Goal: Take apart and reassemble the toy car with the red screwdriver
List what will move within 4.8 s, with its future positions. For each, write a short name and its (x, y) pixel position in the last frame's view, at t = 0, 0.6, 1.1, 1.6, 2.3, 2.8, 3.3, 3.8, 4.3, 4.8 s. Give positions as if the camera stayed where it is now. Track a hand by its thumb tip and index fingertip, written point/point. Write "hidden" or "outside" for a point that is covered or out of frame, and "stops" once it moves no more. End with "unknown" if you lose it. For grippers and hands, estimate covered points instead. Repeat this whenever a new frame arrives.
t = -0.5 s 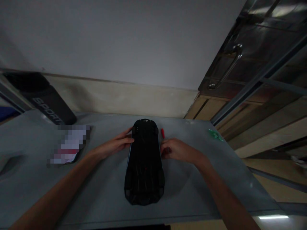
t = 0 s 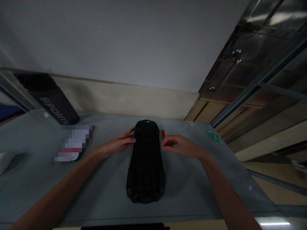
red screwdriver: (164, 135) (164, 135) (164, 135) (164, 135) (164, 135) (164, 135) (164, 135) (164, 133) (166, 136) (168, 129)
right hand: (161, 149)/(162, 151) (157, 149)/(159, 148) (165, 144)/(165, 143) (181, 153)/(181, 155) (181, 149)/(181, 152) (134, 147)/(135, 149) (133, 143)/(132, 147) (164, 134)/(163, 132) (165, 137)/(162, 133) (166, 128)/(165, 124)

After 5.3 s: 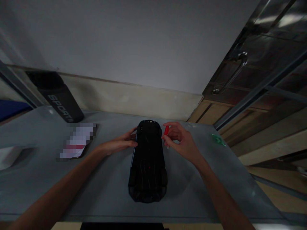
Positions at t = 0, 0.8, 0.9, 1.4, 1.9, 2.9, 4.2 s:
red screwdriver: (166, 134) (167, 137) (168, 138) (171, 138) (171, 139) (172, 140) (171, 136)
right hand: (163, 137)/(162, 127) (164, 139)/(161, 132) (164, 138)/(161, 134) (169, 135)/(163, 135) (166, 137)/(159, 133) (167, 136)/(160, 134) (163, 131)/(167, 137)

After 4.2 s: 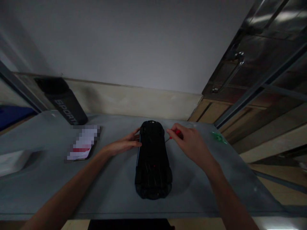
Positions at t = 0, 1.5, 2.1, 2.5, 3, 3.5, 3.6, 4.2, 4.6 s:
red screwdriver: (175, 134) (143, 136) (142, 139) (142, 136) stops
left hand: (142, 144)/(145, 127) (142, 144)/(144, 137) (142, 144)/(143, 140) (142, 144)/(145, 137) stops
right hand: (167, 130)/(170, 135) (137, 136)/(137, 137) (137, 141)/(135, 139) (138, 140)/(133, 135) (138, 137)/(133, 135) (137, 136)/(136, 138) (138, 138)/(133, 138) (136, 135)/(137, 137) (136, 137)/(136, 136)

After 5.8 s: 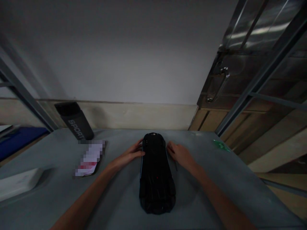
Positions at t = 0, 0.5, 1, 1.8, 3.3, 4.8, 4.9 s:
left hand: (144, 153)/(147, 139) (136, 142)/(137, 143) (137, 146)/(139, 149) stops

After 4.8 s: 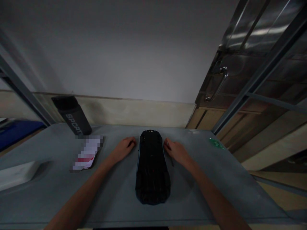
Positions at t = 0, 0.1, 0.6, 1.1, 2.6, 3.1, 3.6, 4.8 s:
red screwdriver: (171, 158) (171, 158) (171, 159) (172, 159) (172, 158) (172, 159) (171, 157) (169, 138)
left hand: (135, 143)/(136, 146) (134, 143)/(136, 146) (135, 143)/(136, 146) (135, 143)/(136, 146) (135, 143)/(136, 146) (135, 143)/(136, 146) (135, 143)/(137, 143) (142, 146)/(141, 133)
right hand: (165, 146)/(165, 146) (165, 146)/(165, 146) (165, 146)/(165, 146) (165, 146)/(165, 146) (165, 146)/(165, 146) (165, 146)/(165, 146) (166, 149)/(165, 148) (167, 138)/(167, 135)

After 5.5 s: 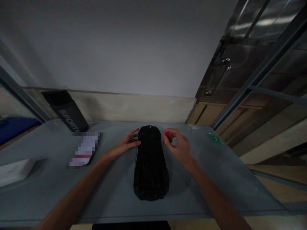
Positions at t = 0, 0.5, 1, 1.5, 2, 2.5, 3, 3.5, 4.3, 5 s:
right hand: (164, 136)/(163, 133) (161, 139)/(159, 133) (159, 140)/(157, 133) (161, 140)/(159, 133) (160, 140)/(156, 134) (162, 141)/(156, 133) stops

